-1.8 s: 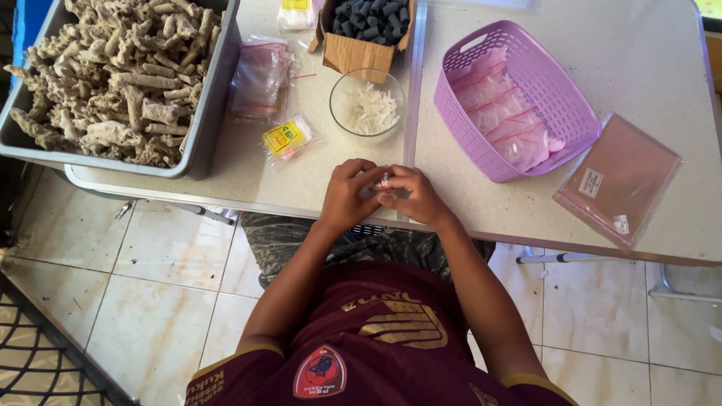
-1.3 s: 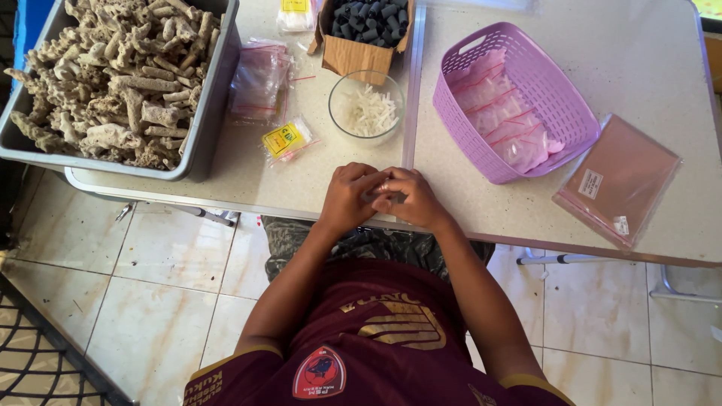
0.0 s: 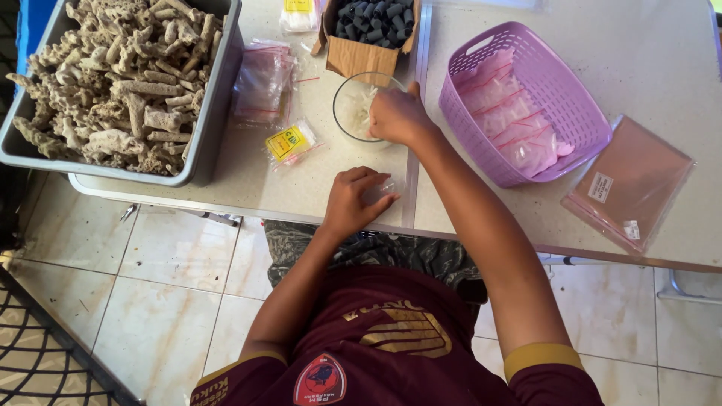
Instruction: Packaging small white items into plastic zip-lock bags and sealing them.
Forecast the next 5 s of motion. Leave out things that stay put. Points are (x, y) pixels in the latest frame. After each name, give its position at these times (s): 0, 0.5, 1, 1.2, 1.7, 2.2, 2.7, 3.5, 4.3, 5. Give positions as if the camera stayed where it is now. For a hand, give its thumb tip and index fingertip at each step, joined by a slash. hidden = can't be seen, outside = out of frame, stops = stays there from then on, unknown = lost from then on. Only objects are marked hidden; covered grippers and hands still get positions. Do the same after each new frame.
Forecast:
small white piece: hidden (387, 115) (410, 169) (403, 174) (399, 185) hidden hidden hidden hidden hidden
right hand: (374, 127)/(377, 132) (385, 118)/(388, 118) (408, 166)/(413, 172) (402, 171)/(407, 178) (399, 183)/(405, 187) (392, 183)/(398, 185) (396, 185)/(392, 194) (389, 197)/(389, 196) (385, 192)/(391, 196) (388, 186)/(392, 189)

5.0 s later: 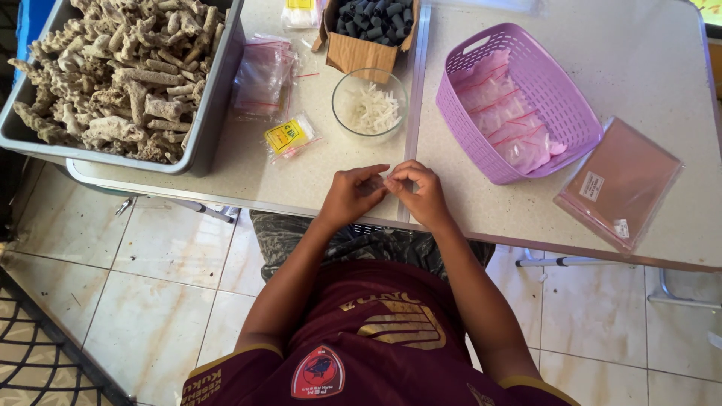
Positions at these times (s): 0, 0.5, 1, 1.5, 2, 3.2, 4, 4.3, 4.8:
left hand: (385, 194)/(389, 169) (383, 194)/(388, 171) (382, 196)/(390, 164) (385, 194)/(388, 171) (385, 182)/(388, 179) stops

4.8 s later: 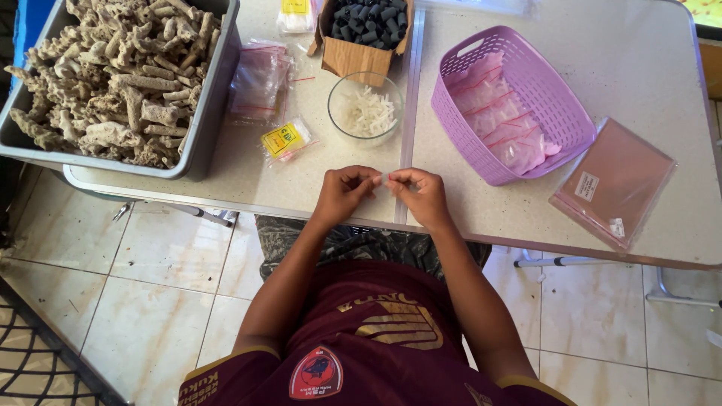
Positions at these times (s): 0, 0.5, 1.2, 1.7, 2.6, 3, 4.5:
small clear zip-lock bag: (385, 180) (428, 166) (529, 141) (522, 145) stops
left hand: (380, 181)/(382, 177) (378, 179)/(381, 168) (377, 177)/(381, 170) (377, 177)/(380, 169) (380, 178)/(382, 170) (377, 177)/(379, 171) (295, 154)/(296, 150)
right hand: (387, 183)/(387, 176) (447, 167)/(444, 163) (568, 145)/(532, 132) (405, 171)/(402, 166) (387, 178)/(384, 174) stops

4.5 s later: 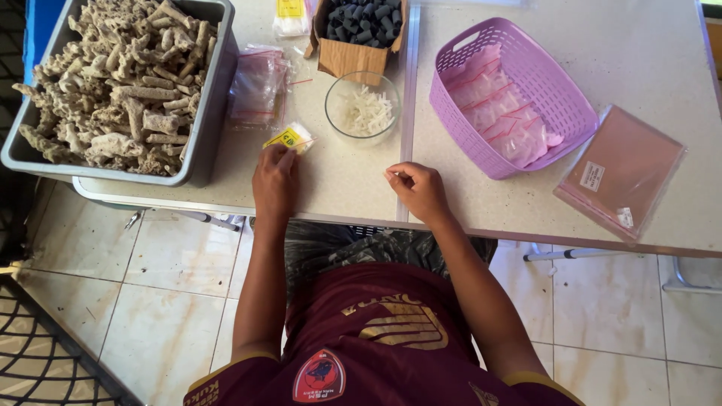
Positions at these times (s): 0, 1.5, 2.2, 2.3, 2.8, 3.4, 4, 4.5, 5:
left hand: (295, 157)/(295, 153) (379, 176)/(366, 160) (386, 191)/(370, 165) (385, 195)/(371, 169) (386, 196)/(374, 168) (384, 189)/(379, 163) (377, 188)/(376, 162) (377, 190)/(379, 169) (377, 192)/(381, 171)
right hand: (389, 175)/(387, 173) (387, 180)/(389, 174) (371, 198)/(379, 189) (370, 200)/(382, 195) (372, 194)/(380, 197) (379, 186)/(381, 189) (384, 184)/(379, 181) (384, 189)/(377, 183) (384, 189)/(378, 185)

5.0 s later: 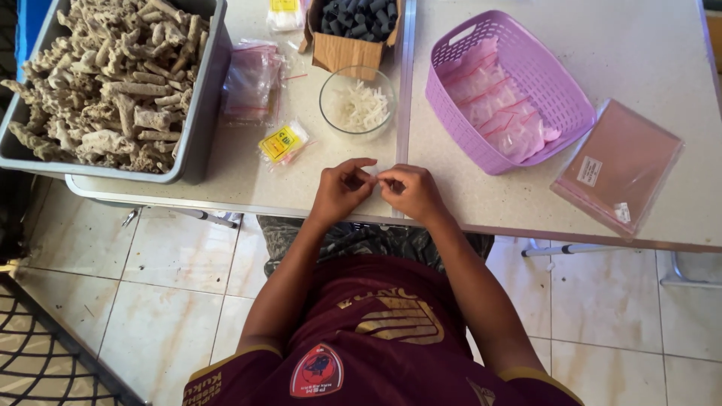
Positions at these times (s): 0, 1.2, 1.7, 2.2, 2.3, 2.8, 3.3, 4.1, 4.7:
left hand: (374, 187)/(378, 166) (381, 185)/(385, 160) (387, 192)/(382, 166) (388, 191)/(384, 168) (391, 194)/(387, 170) (388, 191)/(387, 179) (375, 172)/(380, 174) (373, 168)/(379, 174) (386, 186)/(383, 165)
right hand: (381, 184)/(376, 179) (389, 179)/(388, 176) (394, 176)/(388, 167) (395, 181)/(385, 178) (393, 182)/(382, 177) (379, 186)/(379, 181) (377, 185)/(376, 177) (378, 183)/(377, 180) (384, 180)/(376, 182)

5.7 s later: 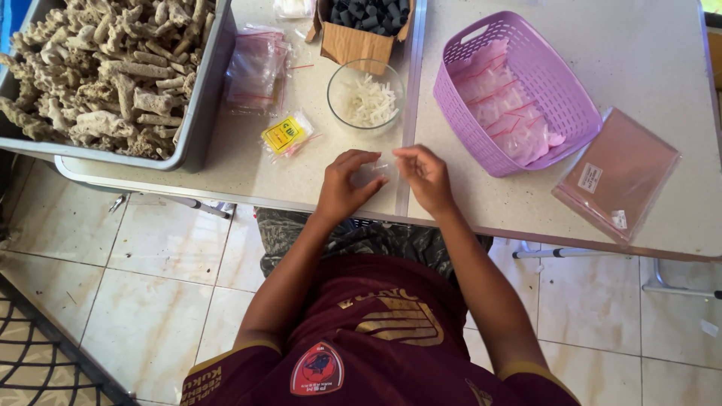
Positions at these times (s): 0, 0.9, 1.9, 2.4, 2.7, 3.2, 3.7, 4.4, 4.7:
right hand: (397, 161)/(393, 151) (384, 106)/(383, 118) (396, 165)/(389, 165) (389, 172)/(390, 170) (387, 172)/(387, 174) (380, 181)/(378, 175) (385, 174)/(383, 173) (388, 174)/(391, 155) (385, 174)/(385, 171)

